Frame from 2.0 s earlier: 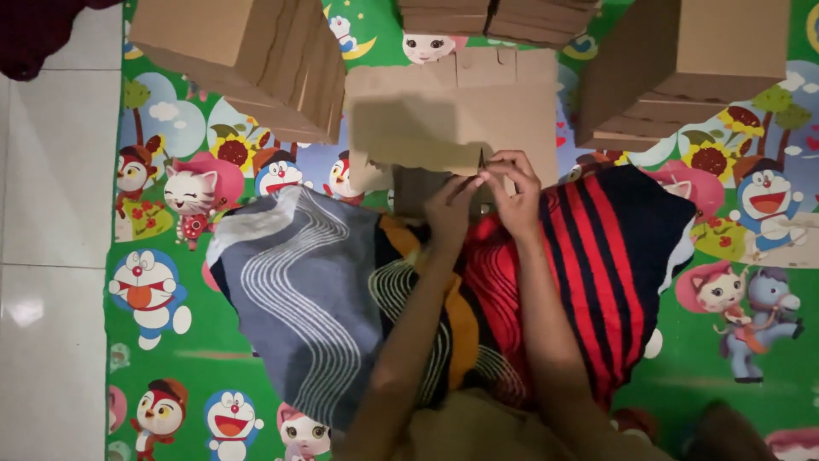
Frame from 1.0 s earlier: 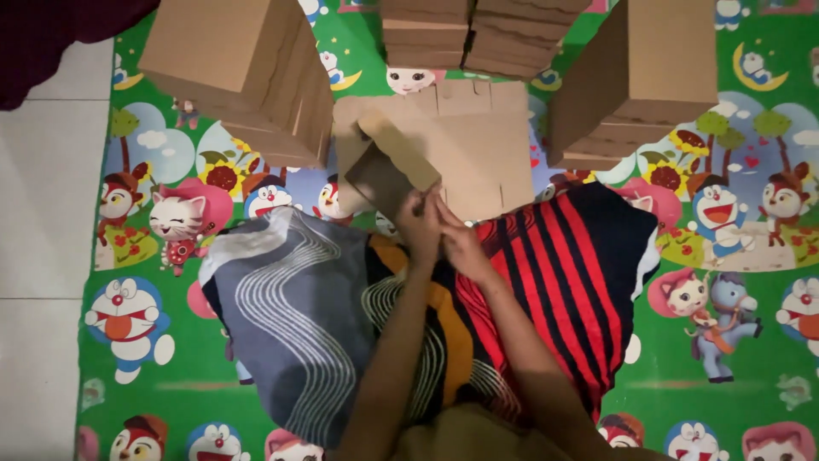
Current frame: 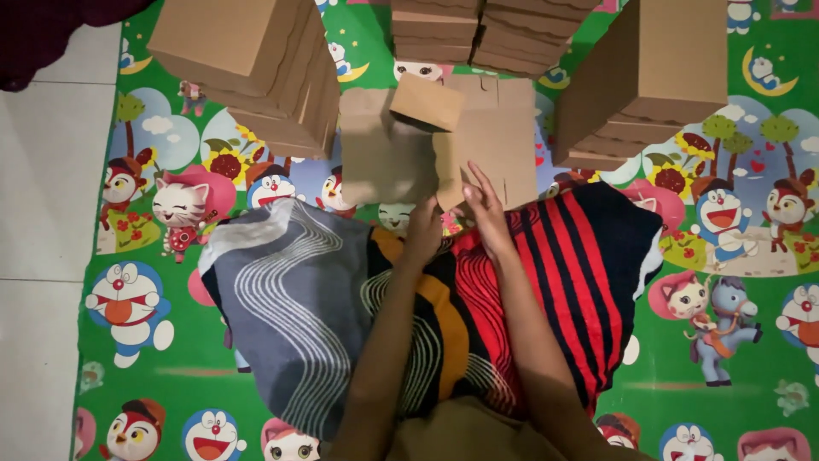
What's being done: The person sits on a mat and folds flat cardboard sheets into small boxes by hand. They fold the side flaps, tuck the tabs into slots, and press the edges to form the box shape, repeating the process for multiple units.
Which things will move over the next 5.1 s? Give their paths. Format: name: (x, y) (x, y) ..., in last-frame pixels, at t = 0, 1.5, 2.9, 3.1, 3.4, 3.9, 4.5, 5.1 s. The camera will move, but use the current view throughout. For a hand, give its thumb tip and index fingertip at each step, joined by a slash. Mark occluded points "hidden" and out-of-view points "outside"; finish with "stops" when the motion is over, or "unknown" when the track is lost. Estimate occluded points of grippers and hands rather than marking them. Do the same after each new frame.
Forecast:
small folded cardboard box: (425, 138) (440, 133) (449, 144) (445, 134) (475, 140) (464, 179) (436, 179) (434, 187)
left hand: (440, 212)/(443, 196) (453, 211)/(456, 209) (437, 206)/(425, 189) (452, 211)/(412, 195) (475, 217)/(450, 194) (411, 173)/(425, 143) (397, 155)/(407, 127) (406, 196)/(396, 172)
right hand: (466, 189)/(473, 164) (457, 207)/(462, 209) (450, 216)/(469, 192) (450, 216)/(456, 202) (452, 218)/(454, 211) (472, 204)/(466, 220) (484, 179)/(491, 159) (481, 193)/(477, 166)

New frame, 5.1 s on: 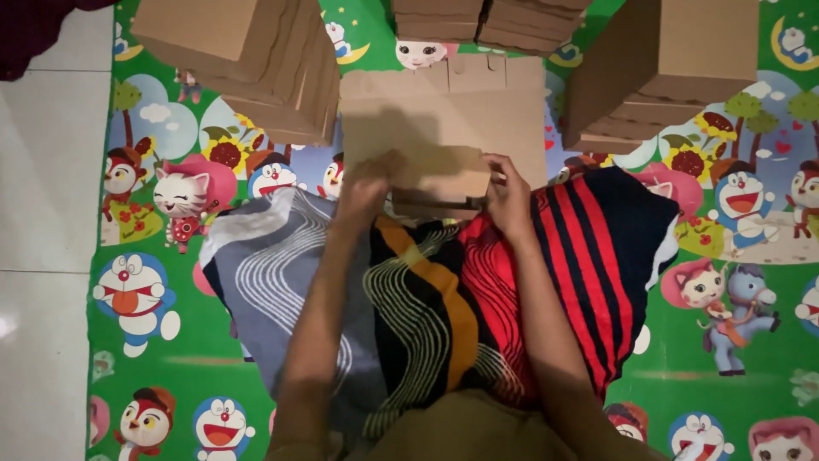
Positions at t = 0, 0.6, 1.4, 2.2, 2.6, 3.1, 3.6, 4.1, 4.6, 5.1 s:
small folded cardboard box: (439, 179) (441, 184) (432, 178) (428, 168) (436, 184) outside outside outside outside hidden
flat die-cut cardboard sheet: (443, 122) (443, 122) (443, 122) (443, 122) (443, 122) (443, 122) (443, 122) (456, 147) (455, 154) (446, 154)
left hand: (410, 189)/(399, 164) (403, 204)/(396, 191) (414, 202)/(399, 197) (403, 192)/(391, 183) (398, 199)/(399, 188) (383, 196)/(389, 188) (380, 198)/(355, 185) (387, 192)/(361, 168) (384, 195)/(360, 173) (409, 208)/(395, 175)
right hand: (488, 185)/(483, 156) (480, 183)/(487, 164) (463, 187)/(473, 165) (471, 198)/(478, 169) (468, 202)/(481, 177) outside unknown

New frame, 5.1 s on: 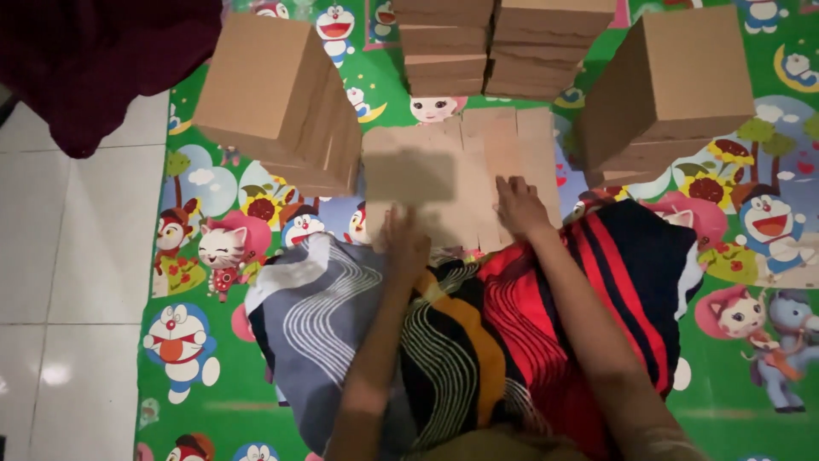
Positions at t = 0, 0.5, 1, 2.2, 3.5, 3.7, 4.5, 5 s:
flat die-cut cardboard sheet: (454, 182) (456, 190) (454, 177) (448, 174) (453, 171) (461, 168) stops
left hand: (426, 236)/(411, 206) (439, 250)/(424, 220) (398, 225)/(360, 210) (403, 237)/(380, 207) (399, 195)/(399, 175) (404, 190)/(390, 175) (483, 191)/(463, 157) (475, 194)/(470, 170)
right hand: (495, 209)/(498, 180) (495, 204)/(505, 156) (494, 186)/(507, 150) (488, 190)/(490, 173) (493, 191)/(509, 148) (497, 196)/(524, 165) (485, 202)/(513, 176) (491, 195)/(510, 173)

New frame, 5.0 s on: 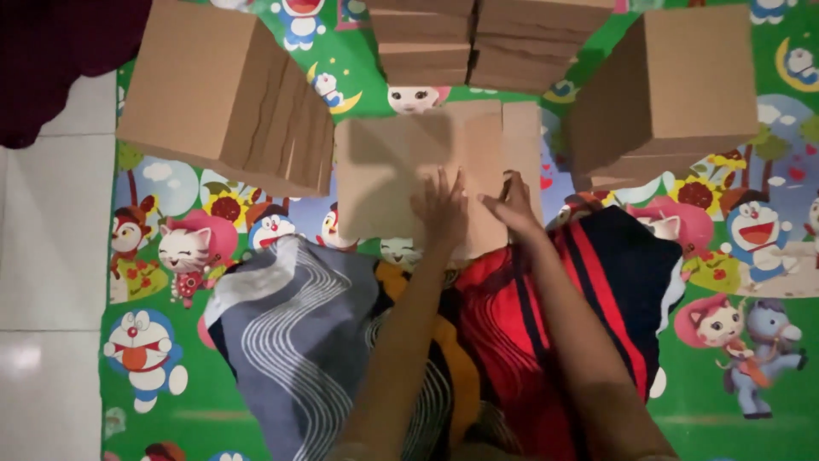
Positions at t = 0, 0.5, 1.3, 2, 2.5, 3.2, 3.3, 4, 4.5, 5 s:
flat die-cut cardboard sheet: (456, 177) (459, 188) (469, 191) (456, 183) (450, 170) (441, 188) (442, 185) (439, 188) stops
left hand: (464, 199)/(460, 173) (470, 222)/(458, 180) (479, 239)/(472, 167) (467, 245)/(442, 205) (406, 233)/(404, 217) (427, 258)/(407, 228) (441, 262)/(435, 232) (448, 258)/(439, 237) (454, 267)/(451, 237) (443, 260)/(442, 232)
right hand: (481, 202)/(502, 178) (480, 207)/(512, 181) (475, 215)/(510, 184) (474, 220)/(500, 179) (471, 226)/(492, 180) (525, 232)/(509, 200) (517, 236)/(507, 202) (493, 227)/(495, 207) (496, 228)/(490, 200) (433, 228)/(439, 191)

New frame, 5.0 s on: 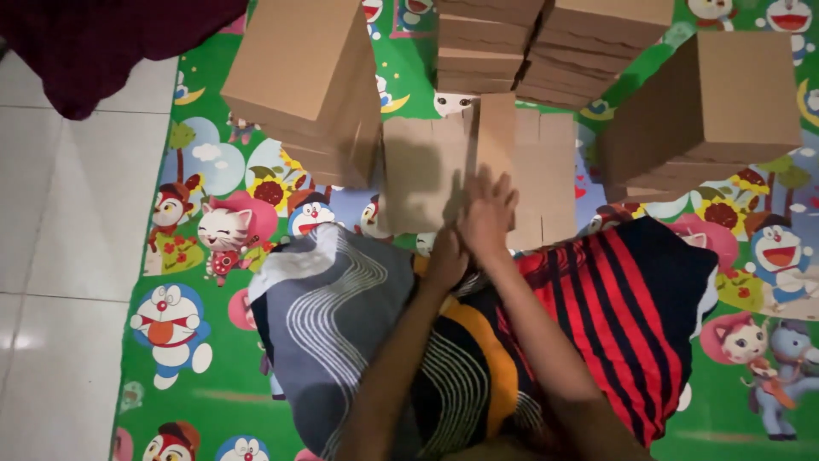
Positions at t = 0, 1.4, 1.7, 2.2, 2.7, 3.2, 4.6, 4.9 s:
flat die-cut cardboard sheet: (466, 174) (438, 178) (438, 183) (431, 179) (450, 178) (468, 167) (473, 166) (483, 178)
left hand: (470, 244)/(471, 217) (439, 237)/(444, 238) (442, 248)/(442, 249) (464, 249)/(443, 251) (467, 258)/(460, 210) (479, 204)/(470, 197) (439, 214)/(454, 190) (416, 236)/(412, 207)
right hand: (463, 212)/(472, 177) (421, 215)/(422, 194) (424, 212)/(425, 194) (458, 198)/(452, 182) (511, 248)/(489, 213) (537, 209)/(542, 214) (501, 224)/(500, 206) (463, 250)/(455, 220)

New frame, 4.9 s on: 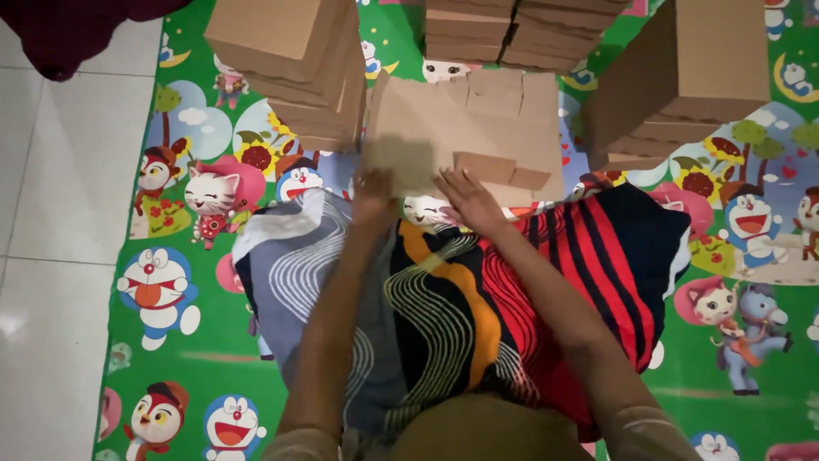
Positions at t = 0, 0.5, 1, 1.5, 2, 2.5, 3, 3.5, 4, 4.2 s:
left hand: (397, 199)/(393, 169) (409, 227)/(410, 204) (383, 189)/(386, 174) (380, 191)/(383, 180) (381, 213)/(382, 193) (387, 187)/(380, 166) (405, 191)/(403, 174) (416, 180)/(409, 155) (396, 168)/(394, 144) (420, 161)/(425, 129)
right hand: (441, 207)/(434, 177) (461, 179)/(467, 171) (441, 185)/(449, 181) (438, 206)/(432, 187) (440, 177)/(443, 178) (432, 186)/(449, 180) (430, 188)/(445, 181) (427, 191)/(445, 175) (473, 139)/(471, 134) (530, 120)/(532, 97)

